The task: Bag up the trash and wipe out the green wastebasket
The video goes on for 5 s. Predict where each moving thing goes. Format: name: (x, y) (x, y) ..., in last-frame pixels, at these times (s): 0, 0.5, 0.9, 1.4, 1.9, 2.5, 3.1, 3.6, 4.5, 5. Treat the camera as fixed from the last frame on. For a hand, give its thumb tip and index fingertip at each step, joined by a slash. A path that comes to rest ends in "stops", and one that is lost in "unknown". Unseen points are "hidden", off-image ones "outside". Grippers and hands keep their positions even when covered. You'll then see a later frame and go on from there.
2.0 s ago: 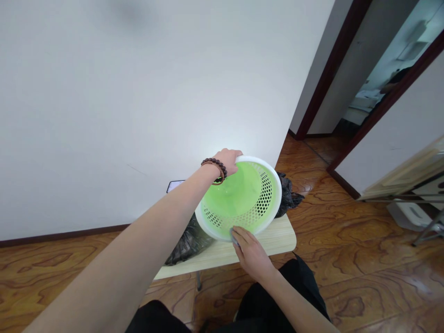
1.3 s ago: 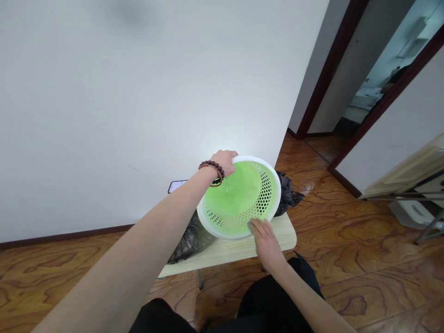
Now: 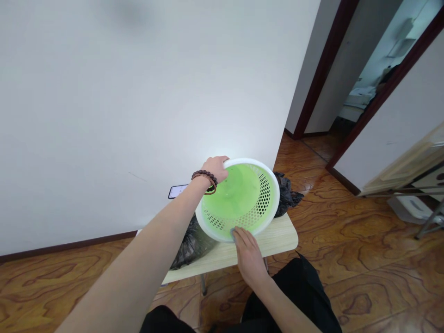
small gray wiping cloth: (235, 232) (244, 229) (246, 228) (246, 230) (245, 229) (258, 222) (263, 222) (264, 218) (238, 232) (242, 232)
left hand: (223, 172)/(230, 165) (224, 173)/(231, 165) (223, 172)/(230, 164) (221, 173)/(228, 165) (219, 177)/(213, 165) (235, 166)/(241, 148) (230, 169)/(237, 162) stops
right hand: (245, 245)/(236, 231) (251, 240)/(242, 227) (256, 240)/(244, 228) (255, 242)/(244, 228) (250, 237)/(244, 229) (258, 235)/(254, 223) (261, 232)/(255, 221) (267, 228)/(259, 218) (244, 240)/(238, 229) (244, 241)/(241, 228)

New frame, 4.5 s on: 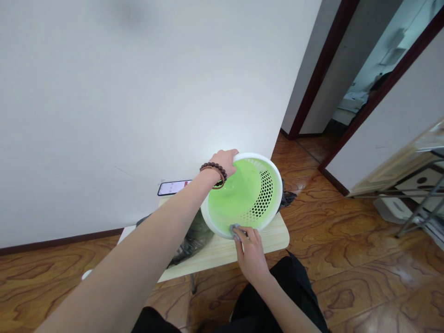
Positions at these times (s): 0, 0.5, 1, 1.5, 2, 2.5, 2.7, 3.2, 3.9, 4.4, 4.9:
small gray wiping cloth: (235, 230) (239, 231) (242, 230) (243, 230) (252, 226) (228, 232) (248, 230) (225, 232) (249, 226) (249, 227) (253, 227)
right hand: (242, 239)/(236, 228) (242, 240)/(239, 227) (244, 239)/(241, 232) (244, 238)/(240, 228) (257, 237)/(248, 226) (231, 241)/(227, 227) (256, 239)/(244, 226) (235, 243)/(226, 228) (255, 237)/(244, 225) (255, 239)/(245, 226) (257, 237)/(247, 226)

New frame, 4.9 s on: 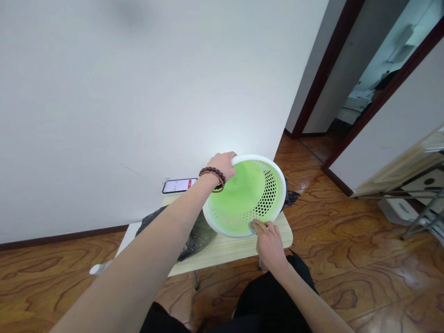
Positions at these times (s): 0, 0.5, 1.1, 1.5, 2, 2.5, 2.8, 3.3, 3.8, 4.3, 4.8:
small gray wiping cloth: (253, 226) (252, 227) (251, 227) (248, 228) (248, 229) (233, 232) (238, 230) (249, 226) (268, 210) (247, 226) (264, 214)
left hand: (230, 167)/(236, 160) (229, 168)/(235, 161) (230, 168)/(236, 160) (230, 168)/(235, 160) (226, 168)/(233, 160) (228, 168)/(234, 160) (226, 169)/(228, 163) (223, 160)/(229, 133) (232, 163)/(249, 146) (235, 163)/(248, 148) (237, 163)/(250, 148)
right hand: (258, 236)/(248, 225) (258, 236)/(248, 225) (258, 239)/(248, 225) (256, 240)/(245, 226) (255, 242)/(245, 226) (234, 238)/(232, 224) (242, 235)/(237, 226) (256, 231)/(247, 224) (269, 221)/(264, 209) (251, 233)/(245, 225) (267, 223)/(262, 212)

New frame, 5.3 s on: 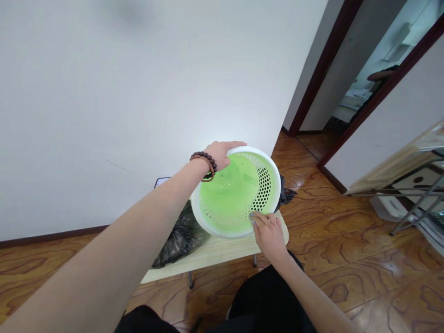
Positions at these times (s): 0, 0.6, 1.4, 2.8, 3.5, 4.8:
small gray wiping cloth: (253, 217) (245, 224) (243, 224) (269, 206) (237, 228) (246, 226)
left hand: (228, 159)/(243, 145) (231, 161)/(244, 145) (230, 160)/(242, 146) (234, 161)/(244, 145) (233, 161)/(245, 147) (225, 160)/(220, 148)
right hand: (253, 226)/(248, 219) (251, 228)/(245, 221) (243, 235)/(240, 226) (274, 217)/(266, 206) (246, 234)/(239, 223) (249, 233)/(243, 224)

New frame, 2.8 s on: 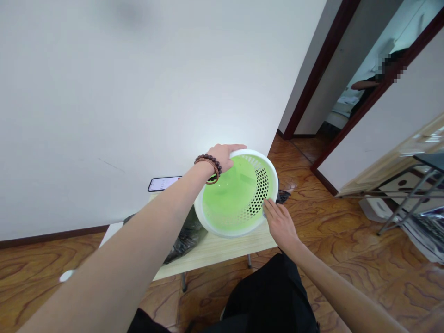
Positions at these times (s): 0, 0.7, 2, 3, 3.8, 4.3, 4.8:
small gray wiping cloth: (265, 206) (234, 228) (243, 227) (252, 221) (221, 230) (227, 231) (236, 226)
left hand: (231, 162)/(241, 147) (231, 163)/(242, 149) (223, 162)/(218, 149) (220, 163)/(230, 155) (227, 164)/(235, 157) (225, 164)/(233, 158) (223, 163)/(231, 157)
right hand: (270, 218)/(262, 207) (242, 234)/(235, 223) (245, 233)/(240, 225) (254, 232)/(248, 220) (231, 239)/(221, 229) (240, 240)/(229, 228) (247, 235)/(237, 224)

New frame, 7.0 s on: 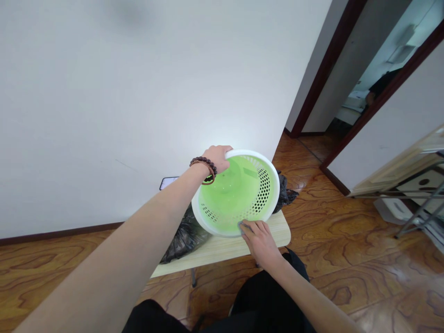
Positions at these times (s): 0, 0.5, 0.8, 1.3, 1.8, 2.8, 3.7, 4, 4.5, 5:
green wastebasket with white rim: (236, 193) (239, 192) (239, 192) (238, 192) (238, 193) (236, 193) (231, 199) (229, 200) (234, 197) (235, 198)
small gray wiping cloth: (241, 226) (242, 224) (256, 216) (253, 217) (245, 222) (238, 225) (246, 224) (245, 226) (251, 219) (250, 222)
left hand: (225, 163)/(233, 158) (234, 164)/(238, 157) (233, 164)/(238, 156) (231, 164)/(236, 157) (232, 163)/(237, 157) (227, 164)/(234, 159) (228, 168)/(223, 153) (227, 167)/(237, 146) (241, 167)/(248, 160) (239, 166)/(240, 164)
right hand: (247, 234)/(240, 225) (250, 230)/(243, 222) (258, 227)/(251, 218) (255, 227)/(248, 220) (249, 228)/(243, 222) (245, 232)/(237, 228) (254, 232)/(244, 226) (253, 232)/(243, 227) (254, 227)/(248, 221) (257, 229)/(250, 224)

